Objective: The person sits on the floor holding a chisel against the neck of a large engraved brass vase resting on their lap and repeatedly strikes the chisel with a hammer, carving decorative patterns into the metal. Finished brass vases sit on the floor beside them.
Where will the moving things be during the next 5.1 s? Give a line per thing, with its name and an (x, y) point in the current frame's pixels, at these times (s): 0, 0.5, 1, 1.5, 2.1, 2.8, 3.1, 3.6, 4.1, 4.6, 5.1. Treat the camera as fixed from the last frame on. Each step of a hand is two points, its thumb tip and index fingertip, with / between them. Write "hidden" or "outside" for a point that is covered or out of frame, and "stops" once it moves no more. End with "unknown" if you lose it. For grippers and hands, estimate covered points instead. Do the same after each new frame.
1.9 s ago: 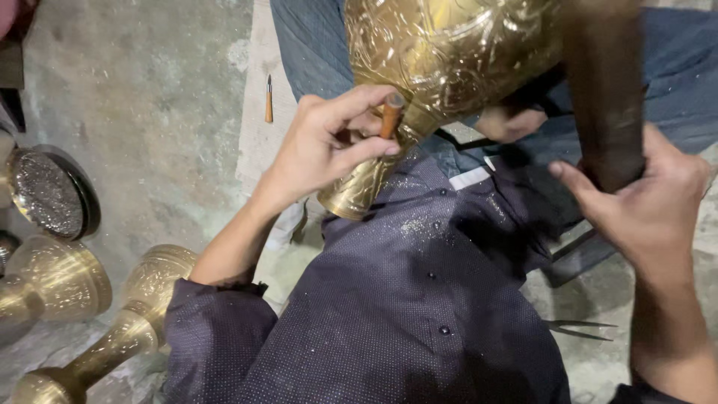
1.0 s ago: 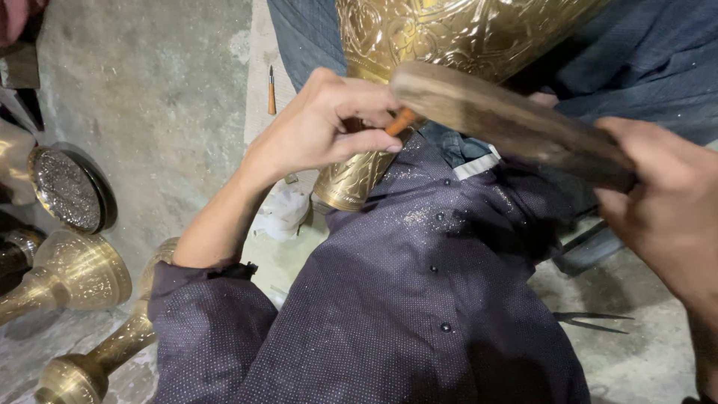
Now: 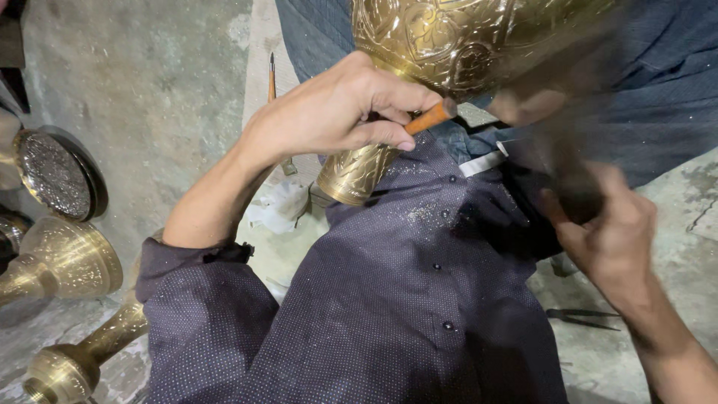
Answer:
orange-handled chisel: (425, 120) (416, 129) (407, 128) (400, 132) (395, 129) (377, 123) (369, 123) (359, 119) (344, 117) (331, 116) (330, 113)
wooden stick mallet: (567, 140) (528, 149) (627, 137) (513, 155) (616, 135) (600, 143) (508, 146) (504, 143) (521, 138) (495, 150) (599, 177)
left hand: (415, 152)/(447, 108) (406, 159)/(439, 118) (397, 159)/(428, 120) (391, 160)/(407, 133) (384, 160)/(398, 129) (361, 156)/(388, 112) (354, 156)/(379, 115) (344, 156)/(372, 112) (330, 152)/(355, 119) (315, 147)/(345, 102) (312, 143)/(344, 95)
right hand: (563, 199)/(580, 171) (544, 199)/(574, 172) (545, 203)/(568, 181) (553, 195)/(569, 188) (543, 205)/(568, 182) (559, 215)/(571, 193) (547, 200)/(564, 181) (538, 191)/(561, 170) (548, 195)/(573, 171) (542, 197)/(559, 186) (532, 181)/(569, 170)

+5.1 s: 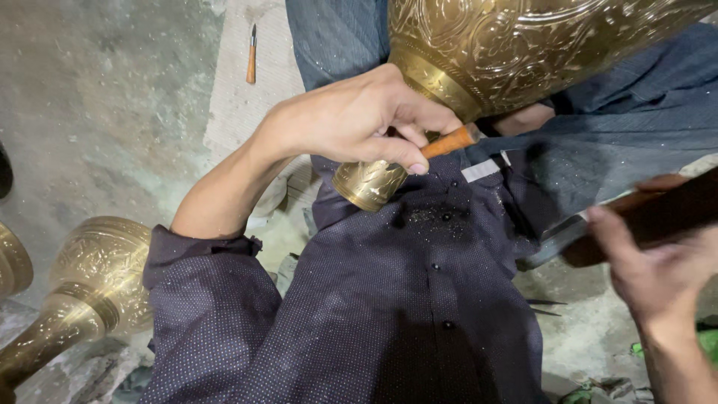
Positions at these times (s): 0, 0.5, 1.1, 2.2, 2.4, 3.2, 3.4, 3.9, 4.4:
orange-handled chisel: (443, 145) (440, 142) (429, 147) (410, 148) (408, 146) (398, 149) (397, 153) (390, 156) (388, 159)
wooden stick mallet: (662, 215) (644, 166) (666, 179) (554, 181) (682, 226) (695, 229) (560, 182) (540, 186) (637, 209)
left hand: (423, 174)/(457, 126) (419, 170)/(455, 125) (410, 175)/(447, 133) (393, 170)/(430, 135) (389, 171)/(425, 140) (382, 174)/(421, 140) (379, 178)/(415, 147) (372, 185)/(407, 155) (372, 188)/(401, 166)
right hand: (594, 212)/(629, 205) (597, 212)/(633, 193) (591, 218)/(623, 201) (582, 243)/(601, 205) (583, 229)/(617, 205) (584, 226)/(611, 204) (578, 247)/(596, 210) (597, 254)/(600, 233) (569, 239)/(588, 205)

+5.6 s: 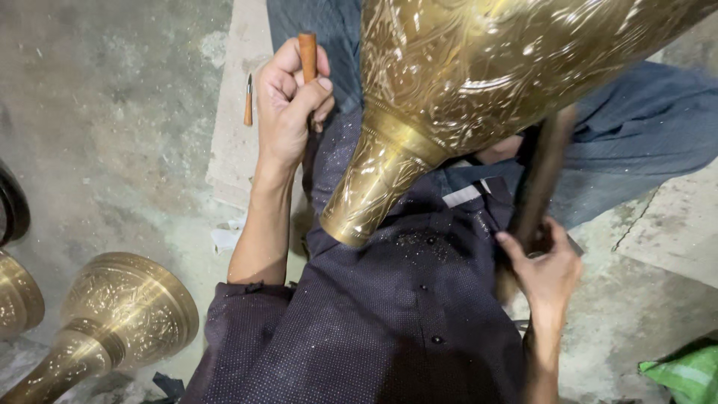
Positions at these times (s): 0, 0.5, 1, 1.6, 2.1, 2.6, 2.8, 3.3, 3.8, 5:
large engraved brass vase: (471, 73) (482, 58) (494, 42) (491, 20) (483, 27) (475, 63) (463, 128) stops
orange-handled chisel: (309, 65) outside outside outside outside (337, 23) (335, 50) (420, 140) (456, 167) (472, 183)
wooden stick mallet: (538, 191) (516, 205) (516, 205) (516, 205) (516, 205) (516, 205) (516, 205) (519, 199) (599, 194) (585, 149)
left hand: (326, 78)/(322, 69) outside outside outside outside outside/(358, 6) (347, 47)/(355, 51) (427, 166)/(433, 146) (457, 186)/(481, 141) (466, 207)/(482, 176)
right hand: (509, 236)/(541, 223) outside outside outside outside outside (591, 102)/(616, 90) (513, 213)/(540, 196) (511, 247)/(523, 233) (578, 214)/(598, 206)

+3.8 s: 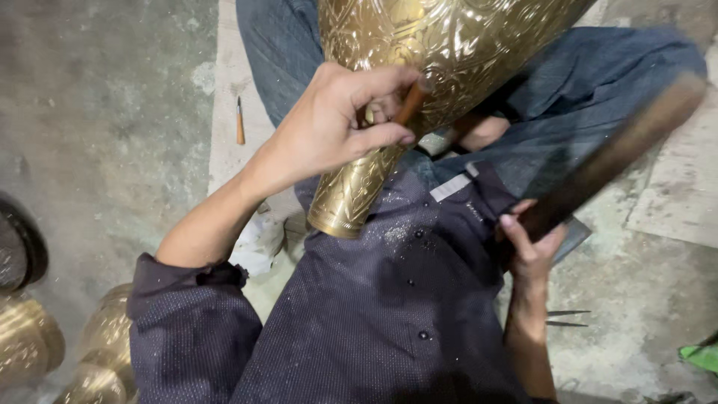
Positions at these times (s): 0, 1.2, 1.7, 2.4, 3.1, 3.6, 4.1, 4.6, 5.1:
orange-handled chisel: (408, 108) (429, 124) (440, 126) (445, 133) (440, 134) (432, 136) (428, 140) (420, 142) (411, 144)
wooden stick mallet: (606, 163) (579, 114) (557, 121) (493, 109) (608, 122) (619, 136) (624, 132) (591, 129) (548, 116)
left hand: (414, 131)/(428, 72) (428, 153)/(438, 114) (437, 154)/(451, 119) (438, 158)/(463, 115) (431, 153)/(459, 117) (426, 158)/(435, 138) (421, 166)/(426, 145) (411, 178)/(400, 140) (397, 179)/(389, 136)
right hand: (505, 215)/(517, 201) (564, 157)/(583, 143) (546, 160)/(562, 149) (549, 169)/(561, 150) (536, 165)/(550, 148) (527, 166)/(550, 154) (520, 174)/(541, 162) (515, 171)/(528, 162) (512, 181)/(525, 165)

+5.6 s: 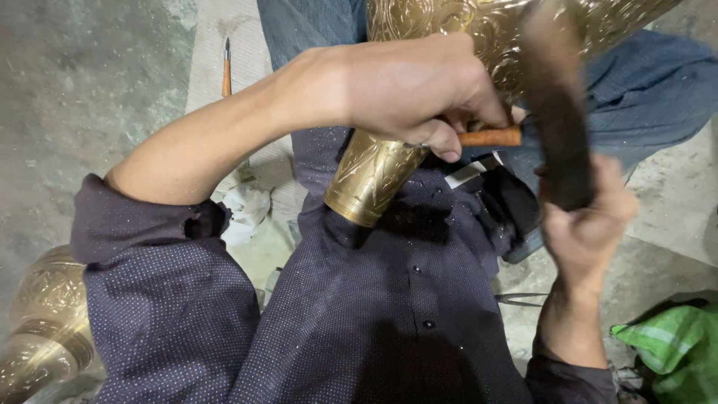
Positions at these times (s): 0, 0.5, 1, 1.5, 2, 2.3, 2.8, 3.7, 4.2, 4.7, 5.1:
orange-handled chisel: (485, 137) (475, 135) (466, 139) (448, 140) (424, 145) (426, 144) (419, 146) (400, 143) (393, 137) (340, 29) (374, 65)
wooden stick mallet: (558, 107) (626, 166) (615, 186) (607, 198) (557, 132) (599, 161) (556, 129) (610, 199) (540, 169) (637, 182) (683, 118)
left hand: (461, 155)/(474, 130) (453, 162)/(475, 132) (443, 160)/(483, 143) (423, 159)/(463, 136) (400, 170)/(435, 143) (394, 161)/(422, 135) (387, 162)/(447, 142) (366, 156)/(408, 143) (358, 147)/(376, 128) (344, 74)/(358, 31) (381, 97)/(395, 52)
right hand: (552, 177)/(579, 172) (546, 174)/(569, 167) (532, 176)/(541, 173) (531, 186)/(559, 190) (511, 187)/(527, 189) (507, 192)/(530, 190) (521, 194)/(546, 189) (523, 197)/(548, 204) (543, 217)/(587, 218) (552, 183)/(593, 173) (594, 151)/(637, 139)

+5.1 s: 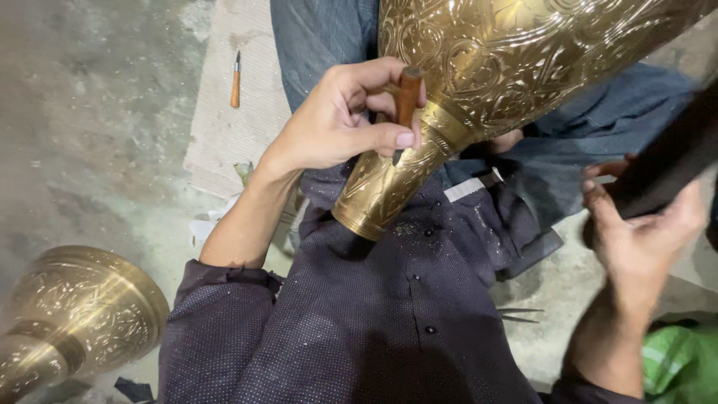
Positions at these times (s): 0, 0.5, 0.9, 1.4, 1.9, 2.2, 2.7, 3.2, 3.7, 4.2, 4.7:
orange-handled chisel: (405, 109) (407, 108) (419, 123) (418, 122) (407, 121) (406, 123) (401, 124) (398, 126) (398, 129) (401, 132) (403, 134)
wooden stick mallet: (668, 163) (672, 146) (585, 111) (631, 89) (612, 79) (578, 81) (550, 79) (558, 74) (550, 63) (569, 63) (486, 65)
left hand: (410, 136)/(424, 98) (412, 138)/(434, 91) (420, 153)/(431, 122) (421, 151)/(433, 117) (415, 144)/(423, 109) (416, 146)/(414, 124) (412, 146)/(418, 117) (406, 149)/(413, 114) (407, 152)/(412, 114) (409, 155)/(415, 119) (413, 158)/(416, 120)
right hand: (590, 185)/(628, 178) (612, 161)/(621, 151) (603, 157)/(606, 128) (604, 161)/(612, 101) (590, 147)/(609, 90) (584, 153)/(578, 89) (577, 142)/(568, 83) (575, 142)/(564, 81) (565, 131)/(555, 69) (566, 129)/(563, 65) (563, 122)/(564, 65)

